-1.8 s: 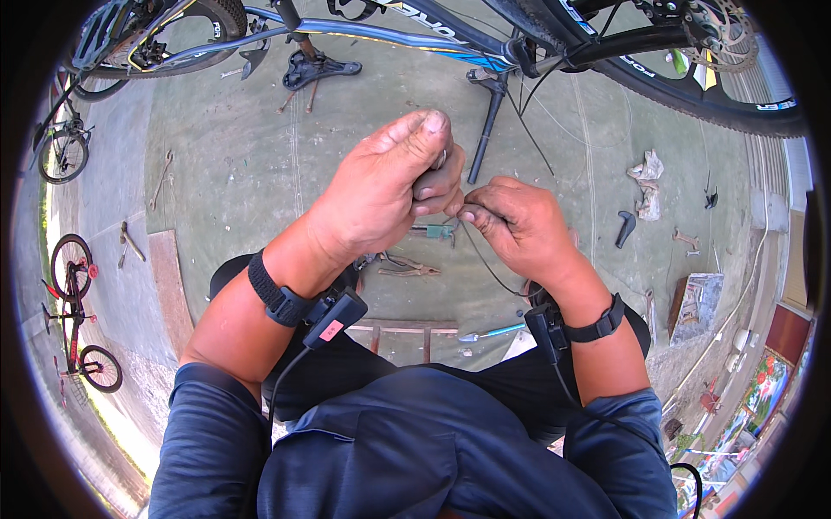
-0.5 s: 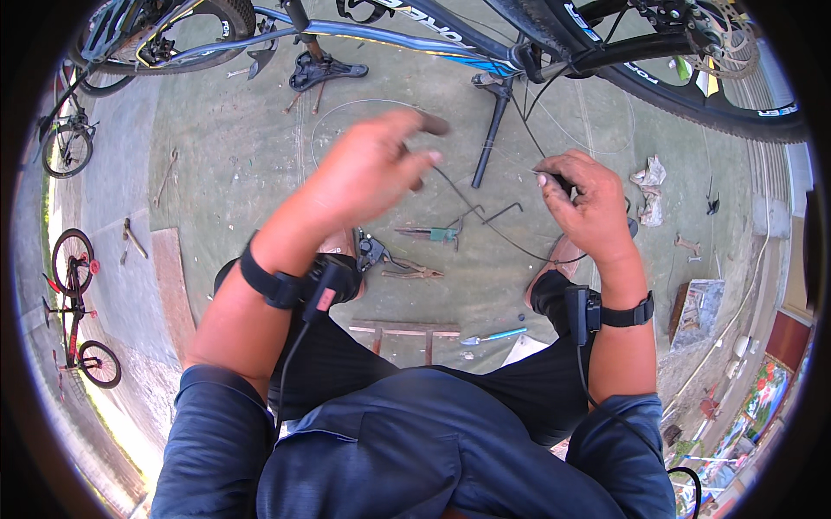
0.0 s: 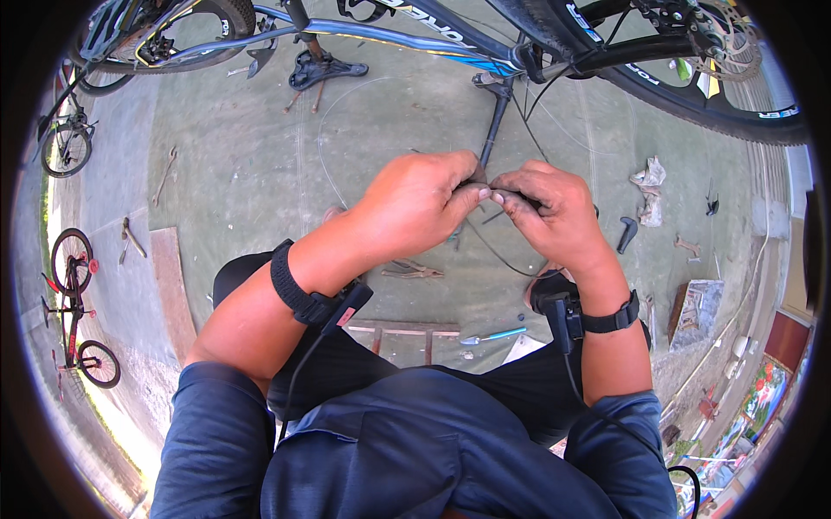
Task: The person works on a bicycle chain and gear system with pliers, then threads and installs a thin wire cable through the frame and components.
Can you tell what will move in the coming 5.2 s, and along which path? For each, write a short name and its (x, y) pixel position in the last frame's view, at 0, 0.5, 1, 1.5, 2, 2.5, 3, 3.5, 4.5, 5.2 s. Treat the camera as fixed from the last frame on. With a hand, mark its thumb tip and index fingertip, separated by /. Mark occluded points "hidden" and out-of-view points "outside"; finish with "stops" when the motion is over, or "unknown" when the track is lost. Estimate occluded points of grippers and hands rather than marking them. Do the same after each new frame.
black cable housing: (530, 274) (553, 258) (536, 248) (538, 259) (547, 256) (553, 255) (551, 254) (546, 257) (483, 225) (480, 229)
thin silver inner wire: (335, 101) (439, 119) (480, 185) (478, 189) (446, 147) (427, 130) (326, 112) (320, 135) (353, 179) (353, 179)
left hand: (477, 193)/(472, 183) (370, 114)/(360, 112) (451, 196)/(456, 176) (458, 198)/(457, 189) (384, 148)/(381, 141) (333, 125)/(329, 120) (272, 126)/(268, 126) (228, 138)/(229, 138) (452, 217)/(453, 193) (448, 189)/(441, 192)
right hand: (506, 200)/(502, 190) (559, 171)/(559, 159) (514, 195)/(513, 185) (501, 200)/(500, 188) (540, 177)/(540, 168) (551, 171)/(550, 163) (589, 156)/(588, 151) (595, 154)/(593, 145) (490, 209)/(477, 180) (496, 212)/(487, 205)

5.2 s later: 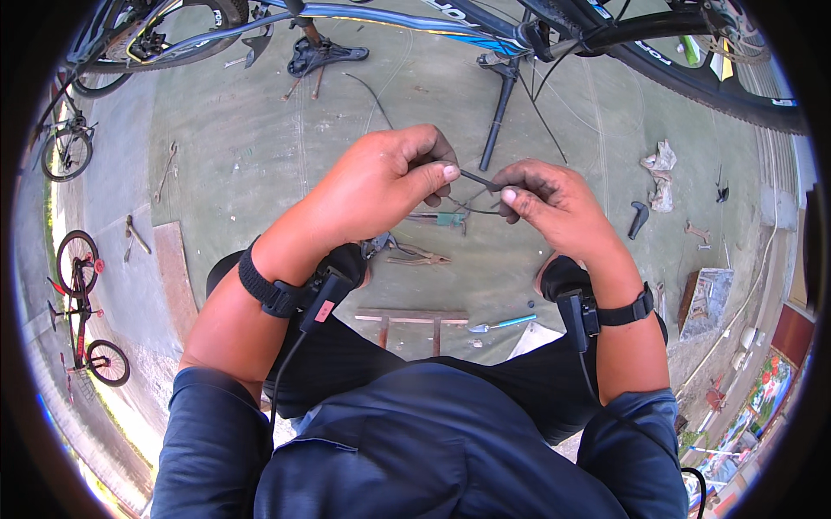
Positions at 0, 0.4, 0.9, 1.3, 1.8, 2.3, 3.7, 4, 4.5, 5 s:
black cable housing: (488, 213) (496, 202) (484, 200) (479, 203) (479, 206) (494, 195) (477, 213) (476, 217) (481, 228) (490, 230)
left hand: (453, 170)/(446, 174) (368, 75)/(382, 83) (311, 46)/(332, 51) (311, 44)/(333, 50) (311, 41)/(328, 51) (313, 41)/(345, 46) (409, 91)/(412, 91) (403, 84)/(404, 78) (413, 96)/(410, 88) unknown
right hand: (505, 195)/(496, 187) (527, 166)/(517, 157) (534, 161)/(524, 153) (532, 163)/(524, 155) (527, 168)/(518, 161) (553, 149)/(537, 141) (510, 178)/(505, 174) (505, 191)/(502, 184) (500, 203)/(496, 193) (499, 207)/(495, 198)

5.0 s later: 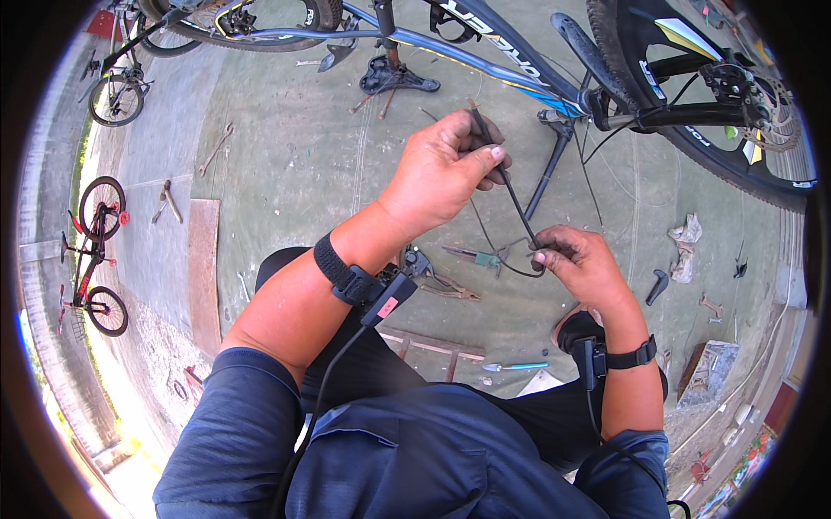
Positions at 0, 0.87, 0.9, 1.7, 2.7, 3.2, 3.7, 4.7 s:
black cable housing: (532, 275) (520, 256) (521, 256) (565, 220) (552, 213) (550, 173) (567, 164) (564, 197)
right hand: (544, 256)/(542, 248) (545, 251)/(547, 244) (543, 253)/(545, 245) (617, 215)/(615, 208) (603, 251)/(584, 228) (630, 215)/(602, 193) (642, 192)/(617, 180) (643, 191)/(628, 194)

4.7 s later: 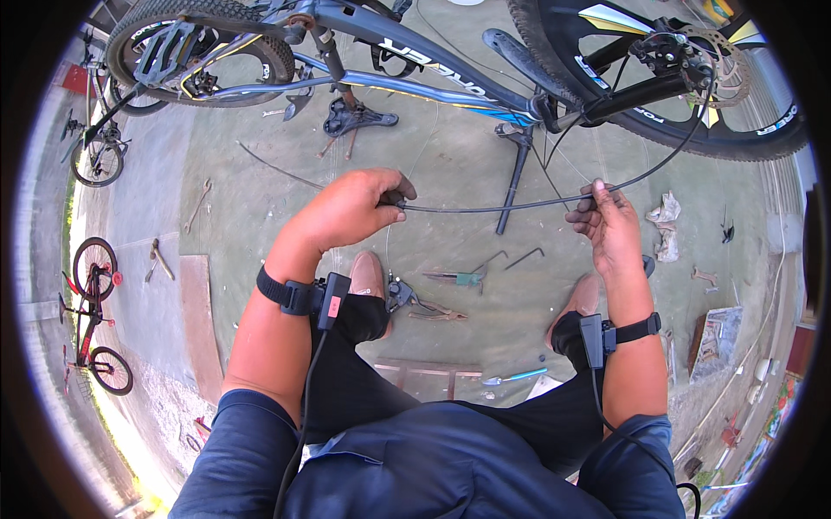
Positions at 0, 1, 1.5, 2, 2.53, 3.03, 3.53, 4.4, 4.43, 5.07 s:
black cable housing: (519, 206) (582, 216) (587, 233) (623, 238) (639, 243) (636, 298) (635, 307) (636, 309) (636, 309) (632, 316)
small black cable guide: (401, 204) (359, 196) (353, 187) (316, 171) (434, 150) (482, 136) (489, 128) (493, 113) stops
left hand: (398, 215)/(408, 198) (356, 205)/(359, 195) (347, 194)/(354, 185) (318, 177)/(321, 171) (432, 148)/(437, 139) (482, 134)/(477, 130) (492, 132)/(483, 122) (493, 115)/(486, 110) stops
right hand: (599, 183)/(586, 190) (752, 245)/(742, 250) (765, 287)/(755, 289) (759, 300)/(753, 301) (761, 264)/(750, 270) (764, 277)/(756, 290) (765, 273)/(756, 286) stops

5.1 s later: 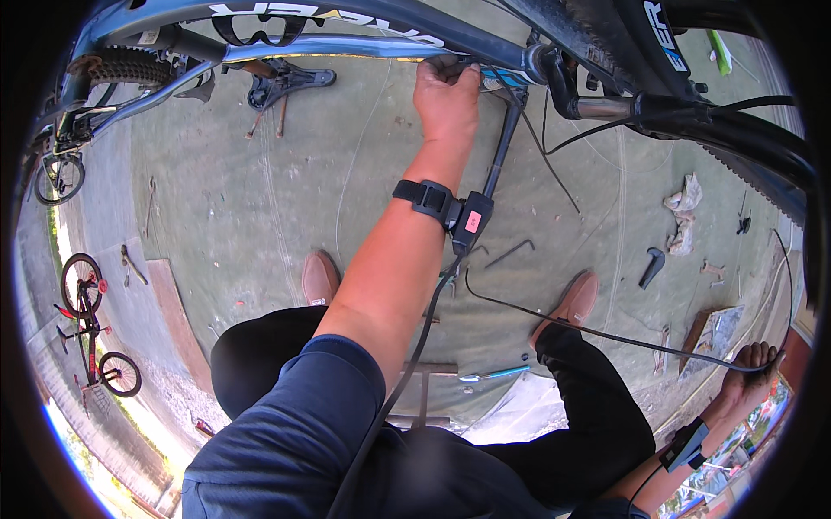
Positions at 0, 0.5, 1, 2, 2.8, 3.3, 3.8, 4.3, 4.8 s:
black cable housing: (630, 341) hidden hidden (629, 347) (628, 350) (629, 355) (626, 351) (637, 341) (655, 291)
left hand: (475, 65)/(457, 59) (471, 62)/(464, 62) (472, 64)/(464, 63) (476, 64)/(469, 61) (476, 64)/(468, 61) (473, 63)/(459, 52) (477, 64)/(462, 54) (452, 89)/(437, 68) (458, 188)/(459, 167)

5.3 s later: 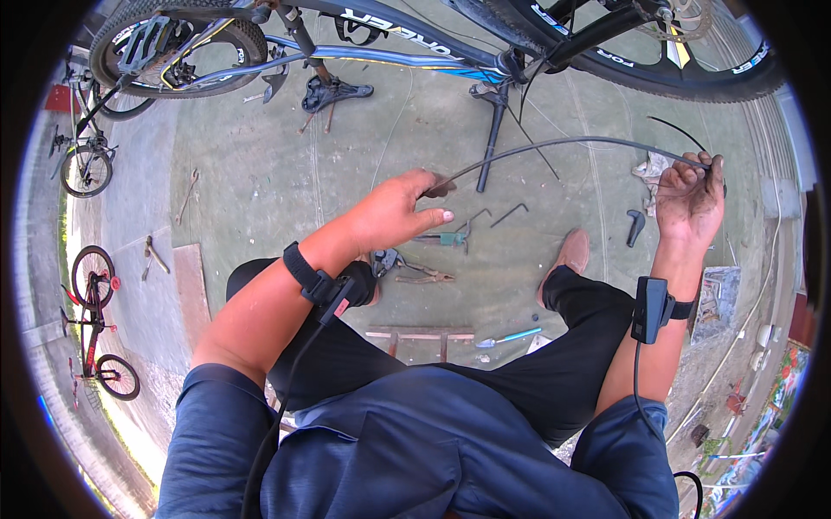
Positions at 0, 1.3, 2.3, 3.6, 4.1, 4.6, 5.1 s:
black cable housing: (604, 140) (587, 171) (576, 152) (546, 138) (509, 137) (474, 129) (460, 105)
left hand: (448, 212)/(447, 196) (460, 76)/(464, 77) (410, 153)/(412, 155) (450, 148)/(443, 109) (322, 130)/(320, 123) (283, 120)/(277, 116) (282, 111)/(274, 110)
right hand: (720, 160)/(706, 162) (722, 186)/(713, 193) (697, 150)/(687, 156) (670, 139)/(659, 146) (692, 155)/(680, 166) (703, 165)/(689, 162) (704, 162)/(690, 155)

